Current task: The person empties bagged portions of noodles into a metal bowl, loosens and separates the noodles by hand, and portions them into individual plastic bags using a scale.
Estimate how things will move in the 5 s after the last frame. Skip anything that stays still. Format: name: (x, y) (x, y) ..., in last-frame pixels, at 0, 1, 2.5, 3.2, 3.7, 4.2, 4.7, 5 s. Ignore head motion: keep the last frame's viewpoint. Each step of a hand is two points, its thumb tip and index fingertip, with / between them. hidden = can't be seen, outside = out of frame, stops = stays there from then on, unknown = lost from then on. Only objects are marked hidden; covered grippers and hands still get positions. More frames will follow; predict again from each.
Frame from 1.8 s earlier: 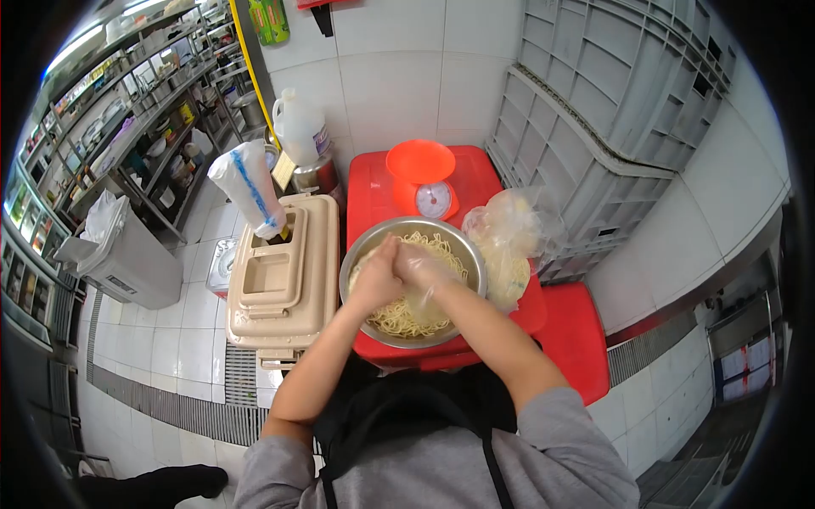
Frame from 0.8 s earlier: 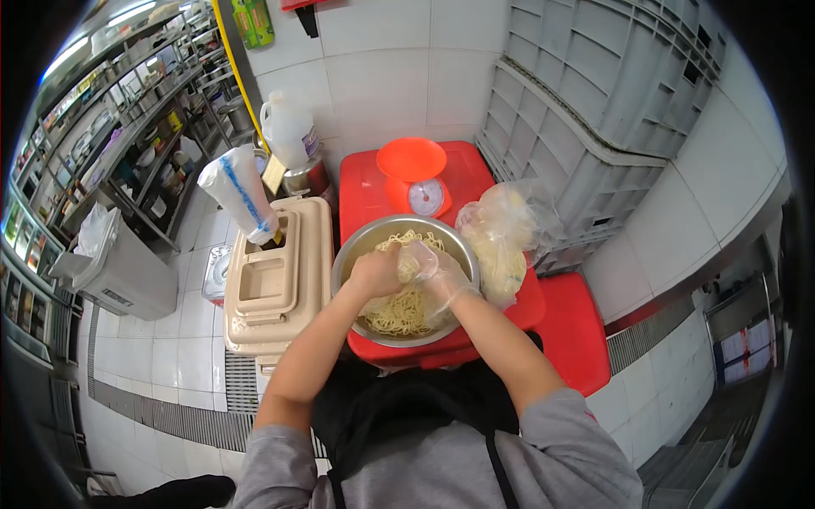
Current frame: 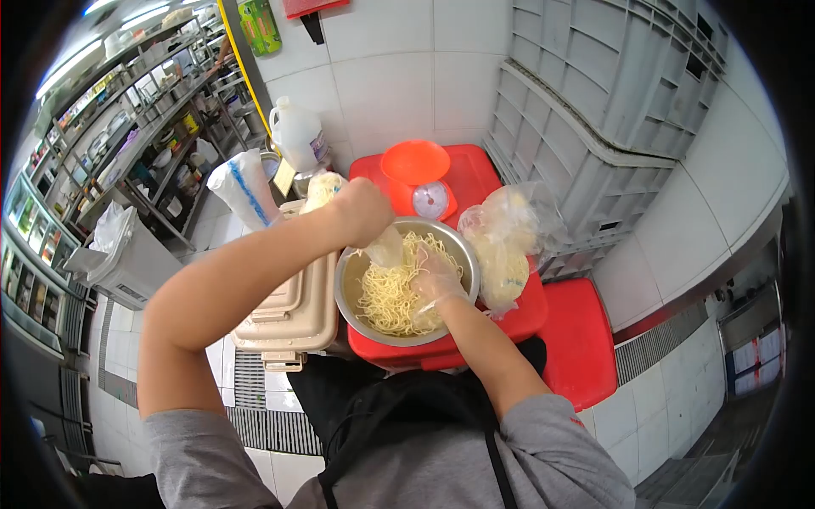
clear plastic bag of noodles: (363, 223) (345, 155) (381, 294) (371, 286) (363, 287) stops
left hand: (357, 234)/(361, 226) (358, 139)/(357, 116) (365, 267)/(371, 255) (356, 278)/(373, 230) (334, 282)/(352, 238) (358, 274)/(381, 233) (350, 270)/(375, 229) (346, 271)/(367, 240)
right hand: (421, 263)/(421, 251) (426, 245)/(429, 206) (410, 293)/(402, 279) (391, 267)/(379, 235) (421, 269)/(416, 260) (410, 108)/(412, 104) outside (311, 161)/(317, 151)

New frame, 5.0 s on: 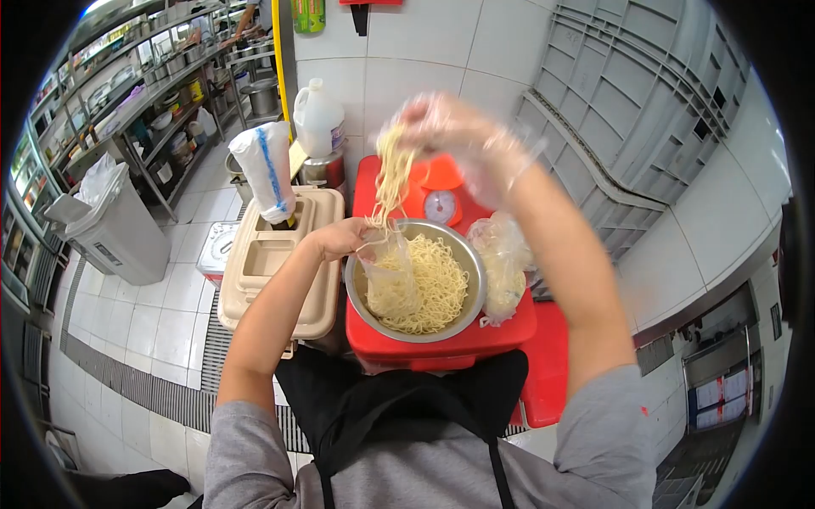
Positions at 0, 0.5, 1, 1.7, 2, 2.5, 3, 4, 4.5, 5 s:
clear plastic bag of noodles: (390, 277) (390, 274) (392, 276) (402, 257) (427, 163) (446, 162) (440, 168) (440, 168) (440, 168) (421, 161)
orange kitchen scale: (436, 190) (436, 190) (436, 190) (436, 190) (436, 190) (436, 190) (436, 190) (440, 199) (416, 205) (424, 182)
left hand: (372, 259)/(393, 232) (373, 258)/(397, 222) (371, 259)/(399, 230) (388, 228)/(424, 205) (418, 122)/(446, 109) (429, 161)/(442, 137) (433, 191)/(440, 180) (431, 209)/(439, 192) (402, 210)/(406, 195) (394, 171)/(382, 182)
right hand: (394, 141)/(391, 134) (403, 256)/(399, 239) (412, 243)/(398, 244) (459, 242)/(460, 234) (433, 302)/(433, 290) (435, 302)/(438, 295) (436, 304)/(439, 296) (485, 297)/(483, 284) (478, 289)/(473, 273) (453, 166)/(455, 169)

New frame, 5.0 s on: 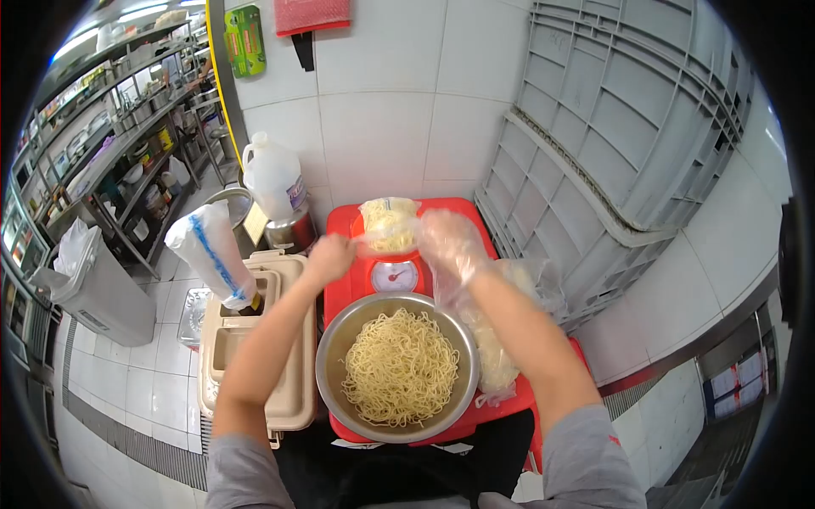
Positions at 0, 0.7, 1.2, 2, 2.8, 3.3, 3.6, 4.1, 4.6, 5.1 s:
clear plastic bag of noodles: (388, 225) (467, 198) (500, 248) stops
clear plastic bag of noodles: hidden hidden hidden hidden (358, 327) (332, 369) (343, 391) (325, 347) (324, 332) (317, 342)
loose yellow noodles: (400, 366) (400, 366) (400, 366) (400, 366) (388, 377) (412, 374) (398, 381) stops
left hand: (357, 244)/(346, 256) (408, 157)/(409, 167) (301, 332)/(305, 327) (185, 217)/(184, 216) (300, 261)/(308, 234) (286, 325)/(267, 311) (348, 420)/(332, 393) (317, 384)/(305, 360) (322, 357)/(323, 346) (297, 348)/(304, 339)
right hand: (427, 233)/(431, 234) (478, 145)/(476, 142) (533, 232)/(535, 236) (460, 352)/(460, 348) (397, 369)/(400, 341) (432, 320)/(433, 282) (421, 361)/(414, 337) (404, 368)/(398, 337) (407, 361)/(402, 334) (412, 330)/(405, 302)

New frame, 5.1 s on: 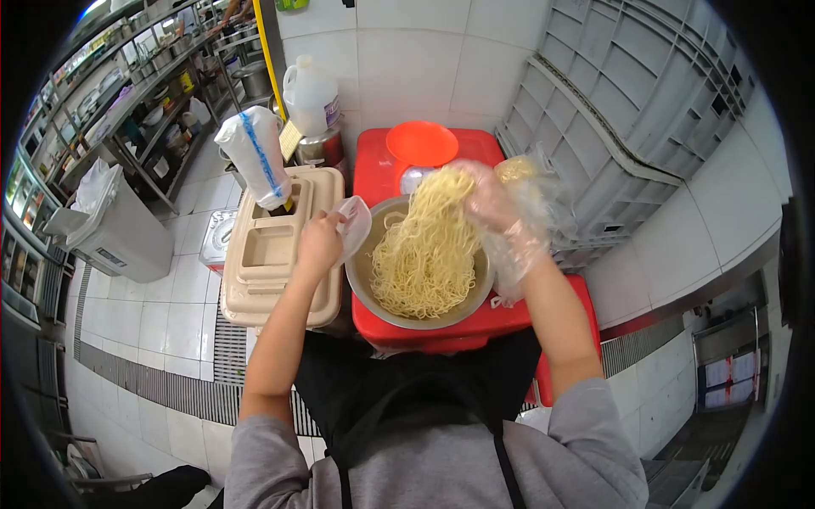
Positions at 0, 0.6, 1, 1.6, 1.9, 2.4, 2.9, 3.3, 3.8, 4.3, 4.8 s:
clear plastic bag of noodles: (353, 225) (337, 215) (337, 200) (376, 191) (405, 173) (421, 178) (415, 237) (401, 229) (416, 237) (394, 243) (395, 248)
loose yellow noodles: (427, 248) (459, 128) (465, 124) (418, 268) (441, 268) (444, 257) (433, 290) (424, 278) (446, 280) stops
left hand: (333, 230)/(340, 222) (313, 211)/(328, 201) (317, 210)/(330, 204) (357, 217)/(364, 186) (393, 213)/(406, 179) (410, 250)/(425, 213) (393, 246)/(394, 212) (386, 231)/(387, 190) (405, 242)/(413, 206) (381, 235)/(388, 210) (389, 237)/(390, 218)
right hand: (445, 199)/(440, 175) (522, 38)/(515, 16) (495, 102)/(484, 78) (435, 251)/(435, 228) (479, 240)/(475, 221) (442, 248)/(437, 233) (440, 233)/(412, 224) (422, 276)/(425, 242) (396, 251)/(389, 237) (410, 245)/(410, 224) (437, 170)/(418, 151)

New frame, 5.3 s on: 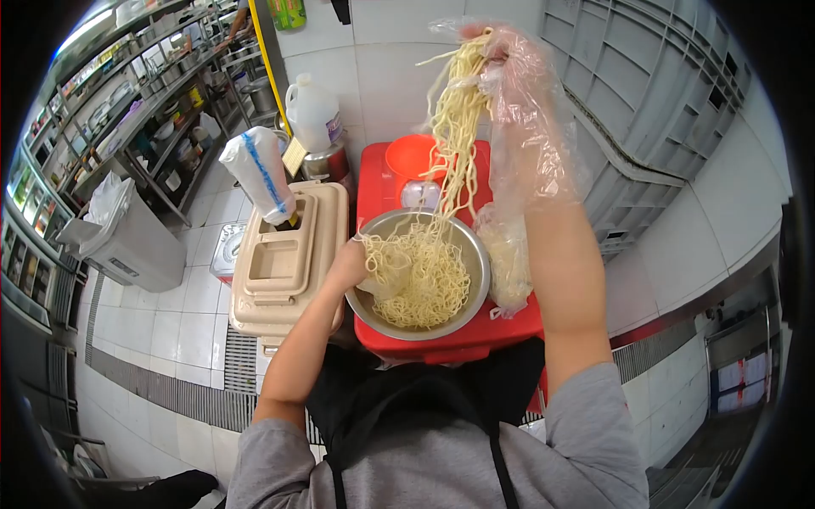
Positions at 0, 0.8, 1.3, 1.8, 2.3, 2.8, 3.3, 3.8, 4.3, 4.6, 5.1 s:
clear plastic bag of noodles: (386, 270) (385, 265) (384, 267) (386, 259) (385, 265) (384, 260) (405, 142) (437, 150) stops
left hand: (374, 259)/(375, 249) (357, 259)/(372, 244) (359, 254)/(369, 227) (366, 251)/(370, 216) (363, 257)/(378, 228) (360, 256)/(378, 224) (394, 104)/(416, 86) (421, 155)/(435, 130) (368, 222)/(365, 206) (358, 261)/(350, 243) (423, 128)/(420, 119)
right hand: (486, 44)/(464, 37) (413, 258)/(411, 246) (385, 232)/(373, 199) (406, 234)/(410, 229) outside (483, 22)/(472, 52) (421, 299)/(430, 263) (421, 300)/(428, 264) (421, 299)/(428, 263) (426, 299)/(430, 265) (438, 293)/(438, 276)

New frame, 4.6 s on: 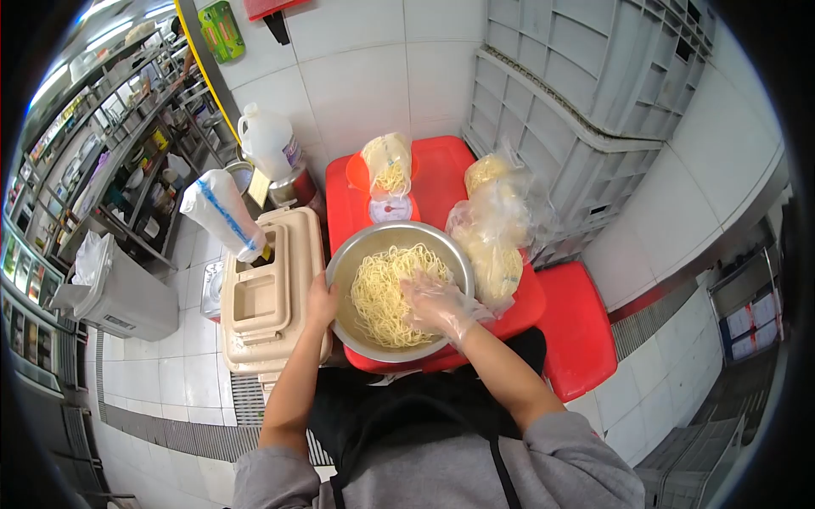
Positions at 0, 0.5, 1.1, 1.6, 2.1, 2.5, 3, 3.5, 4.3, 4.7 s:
clear plastic bag of noodles: (388, 165) (392, 159) (376, 308) (377, 299) (372, 290) (367, 290) (356, 282) (366, 291) (354, 287) (356, 284)
left hand: (336, 285)/(324, 269) (374, 139)/(370, 130) (368, 259)/(376, 256) (349, 303)/(359, 282) (360, 275)/(355, 255) (343, 283)/(346, 266) (337, 269)/(340, 249) (354, 274)/(356, 261) (334, 281)/(334, 242) (334, 283)/(331, 245)
right hand: (407, 315)/(406, 279) (417, 308)/(415, 291) (395, 284)/(393, 281) (384, 279)/(383, 272) (347, 265)/(348, 254) (354, 191)/(362, 190) (367, 288)/(363, 262) (314, 176)/(336, 178) (377, 285)/(378, 267) (381, 67)/(371, 77)

